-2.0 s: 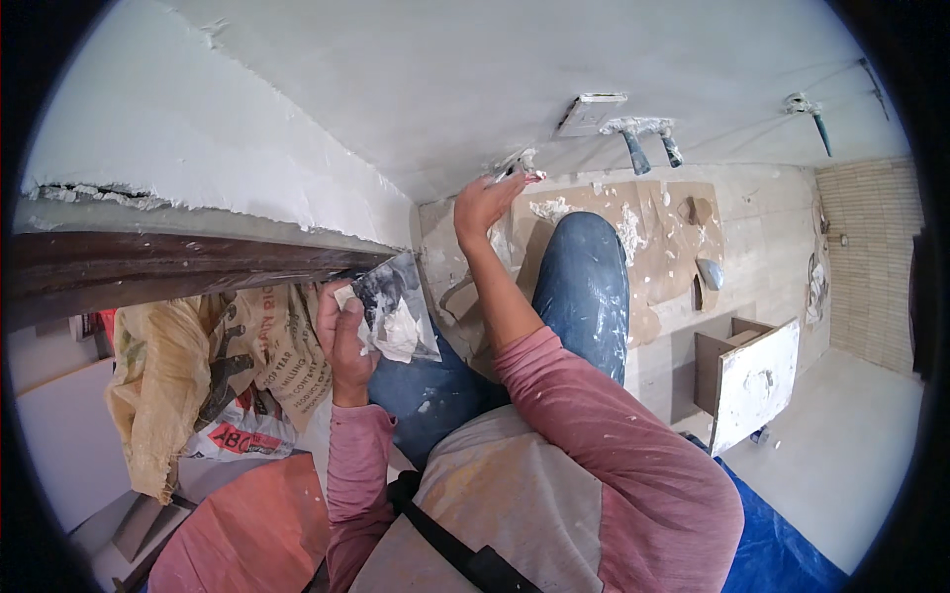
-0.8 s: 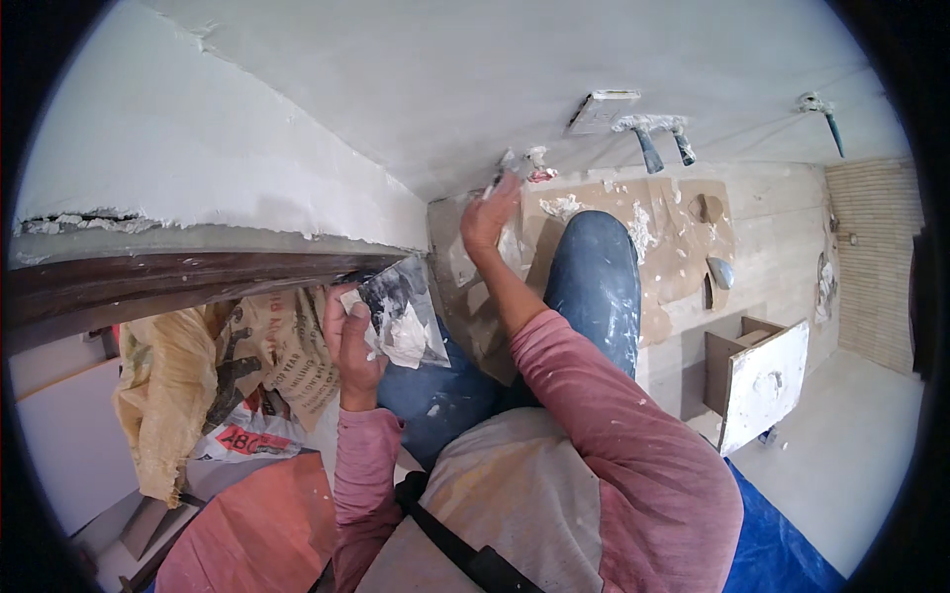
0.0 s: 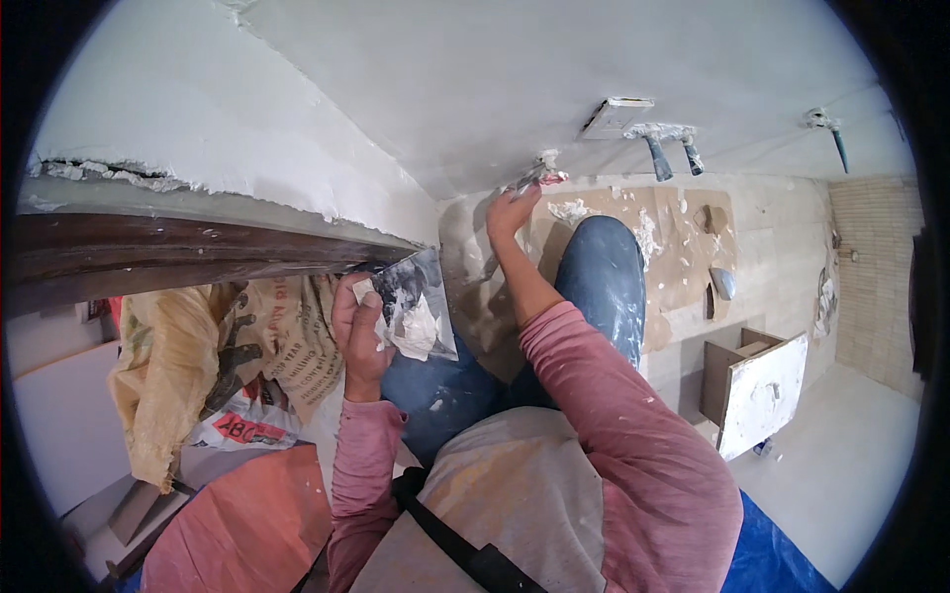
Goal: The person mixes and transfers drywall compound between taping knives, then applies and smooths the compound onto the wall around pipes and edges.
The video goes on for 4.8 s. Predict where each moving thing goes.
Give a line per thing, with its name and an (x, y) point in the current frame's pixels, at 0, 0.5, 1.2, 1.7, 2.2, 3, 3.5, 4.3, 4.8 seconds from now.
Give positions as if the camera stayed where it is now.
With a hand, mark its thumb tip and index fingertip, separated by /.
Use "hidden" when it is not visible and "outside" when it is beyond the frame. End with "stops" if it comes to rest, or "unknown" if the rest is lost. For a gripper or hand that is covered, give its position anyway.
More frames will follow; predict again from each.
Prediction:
smeared flat metal taping knife: (524, 184) (469, 186) (492, 191) (501, 199) (489, 194) (468, 215) (511, 192) (496, 143) (482, 217)
right hand: (510, 190)/(537, 180) (459, 197)/(487, 178) (490, 187)/(492, 182) (497, 199)/(503, 193) (489, 189)/(493, 185) (466, 218)/(473, 212) (503, 189)/(507, 183) (469, 153)/(489, 140) (488, 213)/(482, 217)

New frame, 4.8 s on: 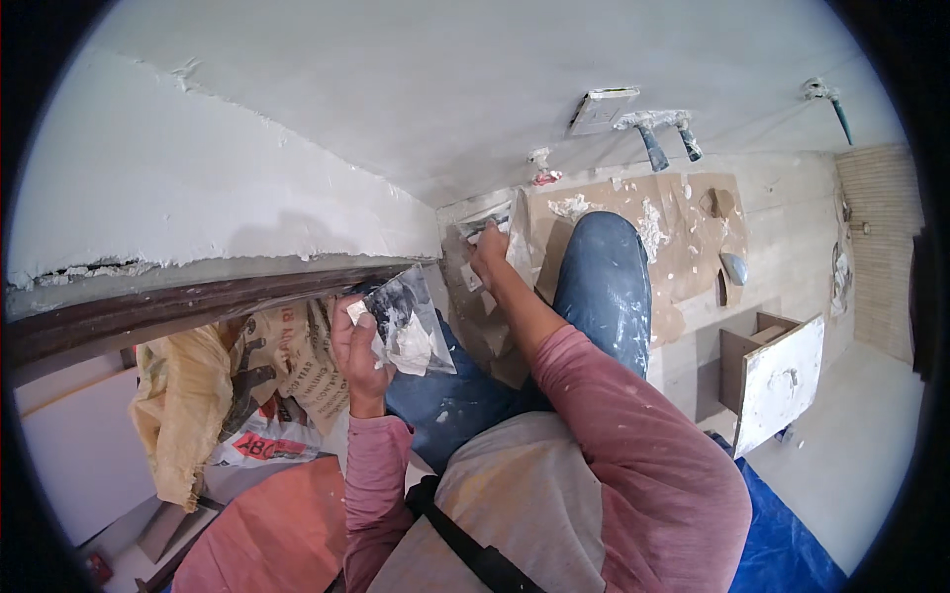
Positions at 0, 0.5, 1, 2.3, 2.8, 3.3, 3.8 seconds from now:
metal taping knife heaped with white compound: (407, 322) (412, 321) (404, 325) (484, 284) (469, 267) (476, 282) (499, 281)
smeared flat metal taping knife: (485, 221) (480, 196) (474, 208) (590, 267) (591, 233) (583, 282) (560, 291)
left hand: (365, 316)/(370, 296) (369, 314)/(373, 295) (369, 314)/(373, 294) (441, 287)/(447, 270) (439, 285)/(420, 256) (428, 247)/(451, 232) (471, 227)/(489, 219)
right hand: (490, 217)/(485, 221) (482, 190)/(476, 186) (480, 205)/(478, 200) (589, 308)/(587, 277) (619, 248)/(607, 219) (599, 256)/(593, 239) (602, 322)/(565, 315)

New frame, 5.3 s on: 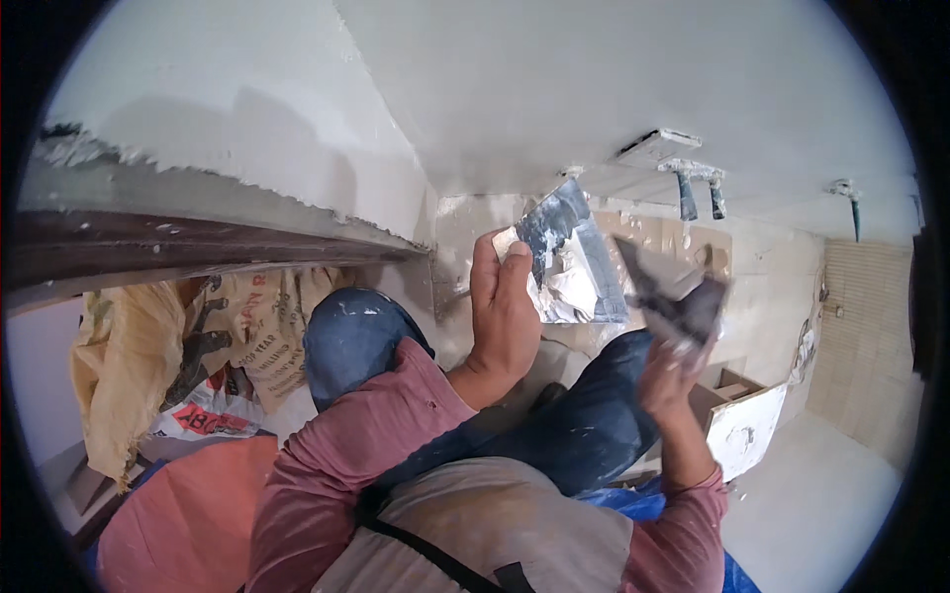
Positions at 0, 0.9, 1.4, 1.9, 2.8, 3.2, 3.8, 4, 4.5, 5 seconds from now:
metal taping knife heaped with white compound: (566, 261) (584, 286) (514, 237) (430, 321) (434, 328) (431, 325) (439, 332) (442, 323) stops
smeared flat metal taping knife: (675, 294) (628, 392) (668, 289) (481, 217) (471, 212) (466, 204) (475, 195) (475, 219) (468, 205) (473, 196)
left hand: (515, 245)/(527, 238) (552, 241)/(571, 240) (453, 195)/(481, 166) (388, 270)/(398, 238) (399, 295)/(413, 279) (399, 291)/(413, 282) (414, 299)/(428, 291) (423, 297)/(433, 289) (419, 293)/(434, 287) (428, 292)/(442, 280)
right hand: (663, 334)/(671, 289) (648, 440)/(623, 428) (674, 319)/(662, 290) (486, 218)/(483, 220) (468, 211)/(469, 219) (470, 207)/(468, 209) (482, 197)/(477, 190) (478, 218)/(475, 218) (473, 206)/(471, 207) (476, 195)/(473, 189)

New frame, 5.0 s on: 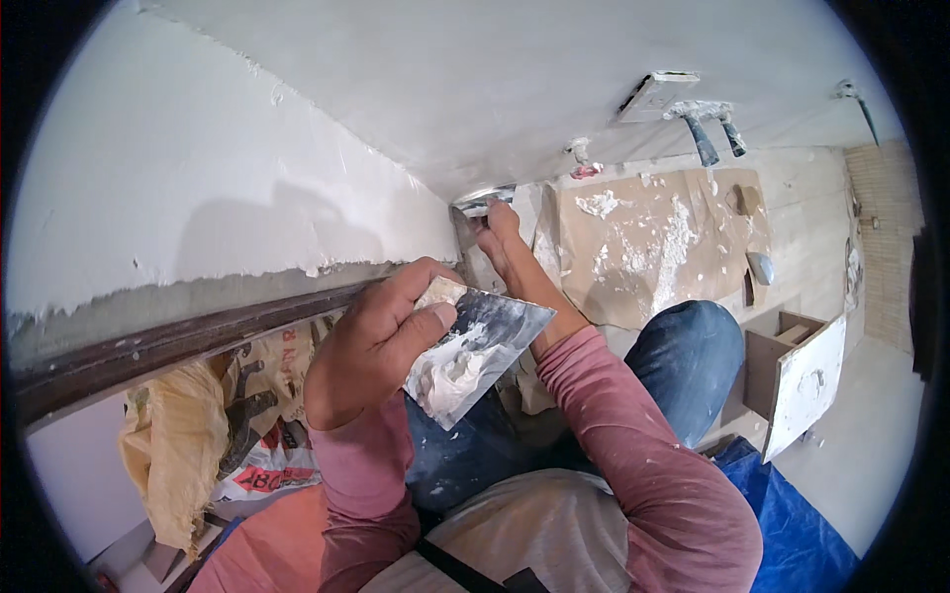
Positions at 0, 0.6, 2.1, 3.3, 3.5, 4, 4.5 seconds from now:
metal taping knife heaped with white compound: (472, 347) (473, 390) (509, 408) (494, 415) (515, 420) (505, 426) (484, 421)
smeared flat metal taping knife: (484, 199) (459, 173) (472, 192) (469, 208) (477, 196) (481, 208) (459, 212)
left hand: (446, 316)/(458, 299) (444, 352)/(455, 337) (485, 393)/(494, 356) (485, 396)/(495, 372) (507, 406)/(518, 381) (489, 406)/(497, 385) (471, 403)/(474, 370)
right hand: (487, 197)/(481, 192) (469, 156)/(460, 156) (484, 190)/(475, 181) (482, 203)/(474, 201) (499, 188)/(488, 186) (489, 209)/(484, 206) (469, 208)/(462, 202)

